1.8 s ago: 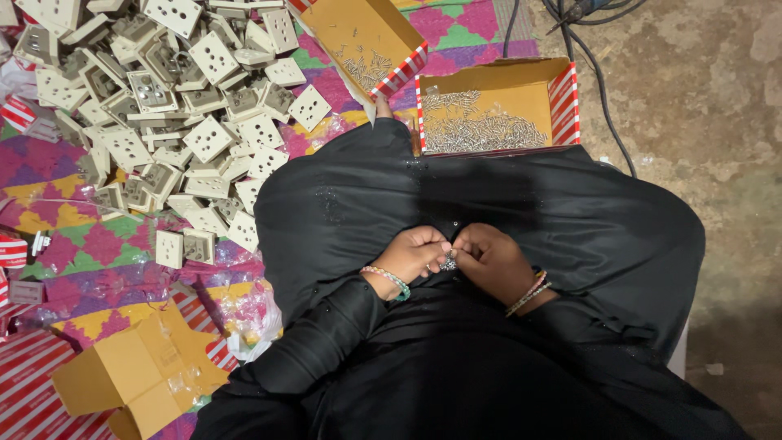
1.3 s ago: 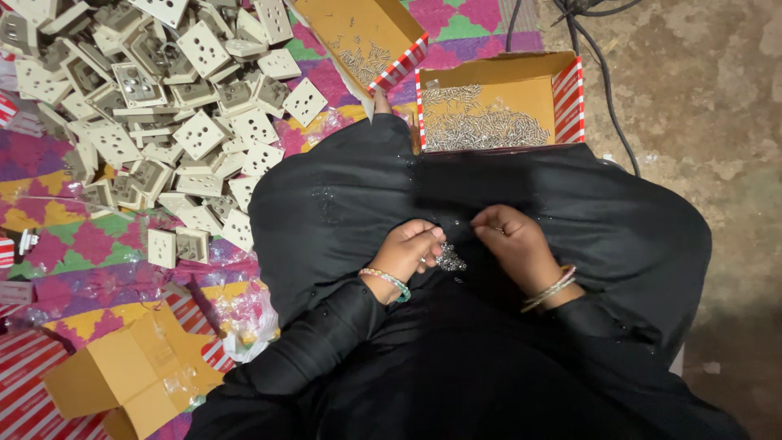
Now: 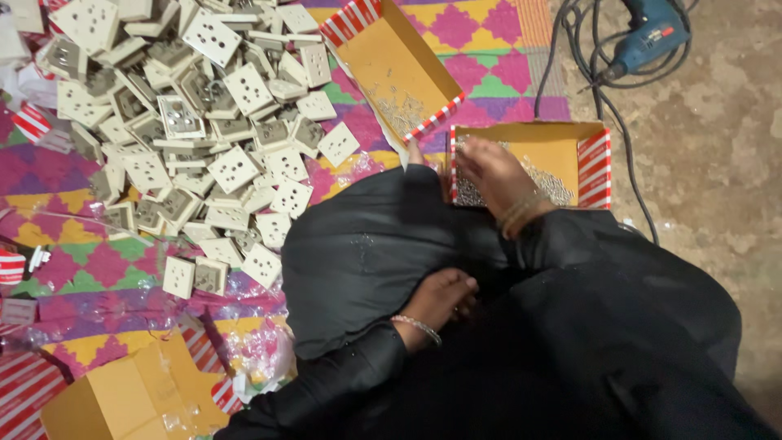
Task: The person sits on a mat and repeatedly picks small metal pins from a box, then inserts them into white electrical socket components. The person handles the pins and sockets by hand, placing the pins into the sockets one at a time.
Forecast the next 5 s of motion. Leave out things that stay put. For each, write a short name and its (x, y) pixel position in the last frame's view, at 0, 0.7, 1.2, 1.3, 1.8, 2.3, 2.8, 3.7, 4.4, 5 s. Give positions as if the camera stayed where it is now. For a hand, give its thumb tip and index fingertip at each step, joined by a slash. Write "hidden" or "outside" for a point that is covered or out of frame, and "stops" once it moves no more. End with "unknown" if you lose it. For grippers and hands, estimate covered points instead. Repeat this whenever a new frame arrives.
red-striped cardboard box full of metal pins: (533, 166) (522, 167) (591, 183) (624, 193) (676, 213) (706, 214) (723, 219) (759, 229) stops
left hand: (469, 282)/(474, 290) (467, 288)/(471, 296) (461, 292)/(467, 302) (462, 293)/(468, 304) (481, 298)/(482, 307) (505, 303)/(509, 310) (528, 312)/(529, 319) (516, 319)/(525, 317) (490, 308)/(494, 316) (482, 295)/(488, 303)
right hand: (470, 141)/(459, 137) (583, 180)/(578, 176) (649, 205)/(632, 207) (672, 226)/(655, 228) (712, 239)/(725, 226) (711, 234)/(727, 248) (723, 129)/(737, 133) (648, 33)/(656, 29) (609, 160)/(635, 166) (587, 87)/(621, 75)

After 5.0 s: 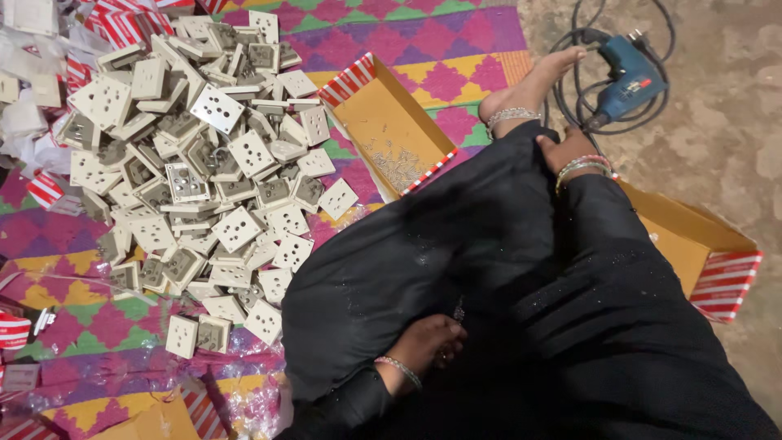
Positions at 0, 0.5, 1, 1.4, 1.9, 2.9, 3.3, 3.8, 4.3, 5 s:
handful of small metal pins: hidden hidden (447, 325) (451, 331) (444, 341) (437, 340) (433, 340) (438, 342) (455, 335) (451, 331)
left hand: (455, 328)/(462, 336) (460, 316)/(468, 326) (435, 283)/(458, 302) (436, 294)/(463, 311) (454, 320)/(460, 322) (446, 322)/(449, 320) (444, 315)/(447, 324) (447, 316)/(452, 322) (473, 304)/(478, 315) (473, 299)/(472, 308)
right hand: (541, 136)/(570, 125) (531, 142)/(549, 105) (532, 331)/(522, 305) (463, 358)/(458, 351) (470, 338)/(475, 334) (473, 342)/(470, 335) (473, 346)/(468, 340) (466, 338)/(463, 331) (469, 311)/(471, 308) (443, 330)/(451, 333)

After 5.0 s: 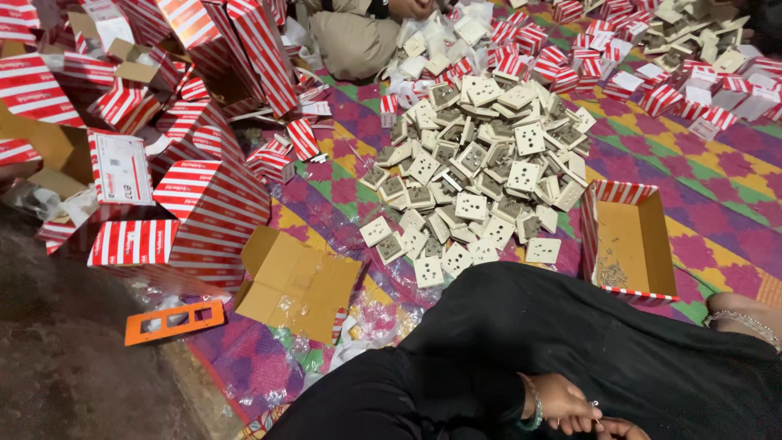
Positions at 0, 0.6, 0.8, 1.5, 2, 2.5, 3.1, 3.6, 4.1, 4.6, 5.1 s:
left hand: (600, 414)/(586, 425) (601, 414)/(587, 423) (600, 397)/(592, 414) (594, 399)/(596, 423) (595, 407)/(595, 414) (606, 412)/(593, 418) (598, 409)/(594, 418) (595, 412)/(591, 419) (590, 403)/(579, 421) (593, 402)/(583, 419) (589, 386)/(595, 411)
right hand: (593, 389)/(595, 398) (601, 401)/(606, 404) (611, 426)/(607, 422) (571, 430)/(575, 429) (599, 420)/(598, 416) (596, 425)/(593, 411) (599, 422)/(599, 417) (596, 421)/(597, 418) (609, 422)/(611, 420) (613, 427)/(615, 425) (599, 428)/(596, 417)

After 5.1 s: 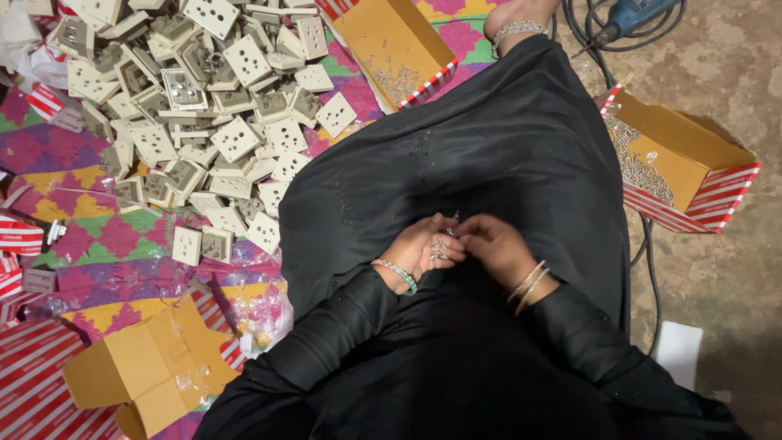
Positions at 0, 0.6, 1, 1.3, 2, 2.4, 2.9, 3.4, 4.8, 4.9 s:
handful of small metal pins: (437, 252) (441, 263) (439, 265) (440, 260) (432, 266) (430, 267) (431, 264) (427, 257) (428, 265) (429, 267)
left hand: (436, 216)/(456, 226) (454, 229)/(465, 242) (454, 245)/(457, 245) (452, 231)/(457, 247) (447, 240)/(450, 244) (444, 234)/(448, 244) (445, 232)/(449, 249) (424, 223)/(442, 228) (443, 246)/(445, 245) (444, 248)/(446, 247)
right hand: (464, 240)/(459, 232) (447, 253)/(454, 245) (460, 247)/(457, 236) (460, 245)/(461, 237) (458, 247)/(459, 239) (457, 246)/(462, 239) (459, 244)/(464, 240) (479, 237)/(474, 226) (453, 251)/(448, 244) (455, 251)/(450, 244)

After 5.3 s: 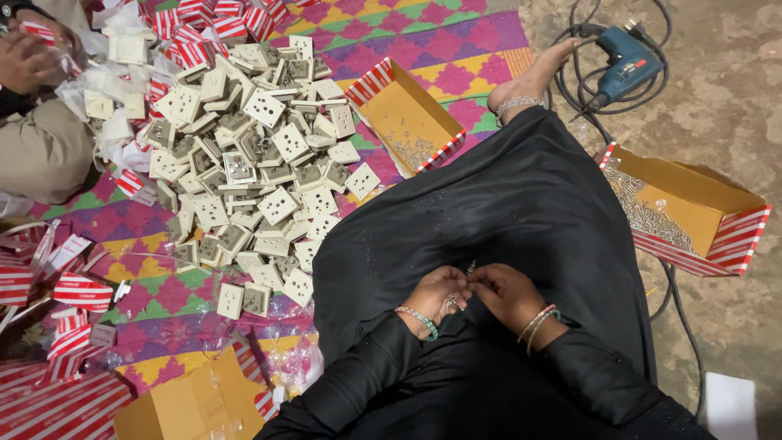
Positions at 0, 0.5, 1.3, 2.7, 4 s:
left hand: (461, 279)/(465, 282) (462, 280)/(465, 282) (464, 281)/(469, 284) (454, 278)/(460, 294) (450, 266)/(466, 276)
right hand: (476, 287)/(472, 280) (475, 288)/(471, 281) (475, 287)/(473, 282) (473, 287)/(475, 285) (456, 303)/(450, 293)

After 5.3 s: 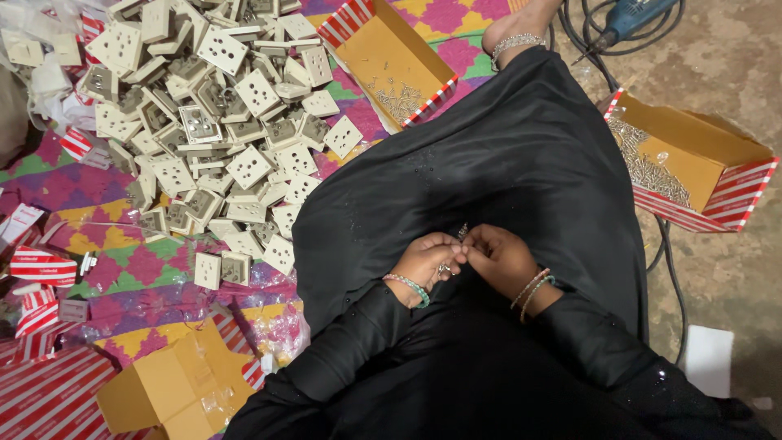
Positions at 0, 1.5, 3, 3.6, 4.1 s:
left hand: (457, 245)/(462, 248) (454, 242)/(455, 245) (451, 231)/(456, 247) (457, 243)/(458, 254) (447, 249)/(455, 254)

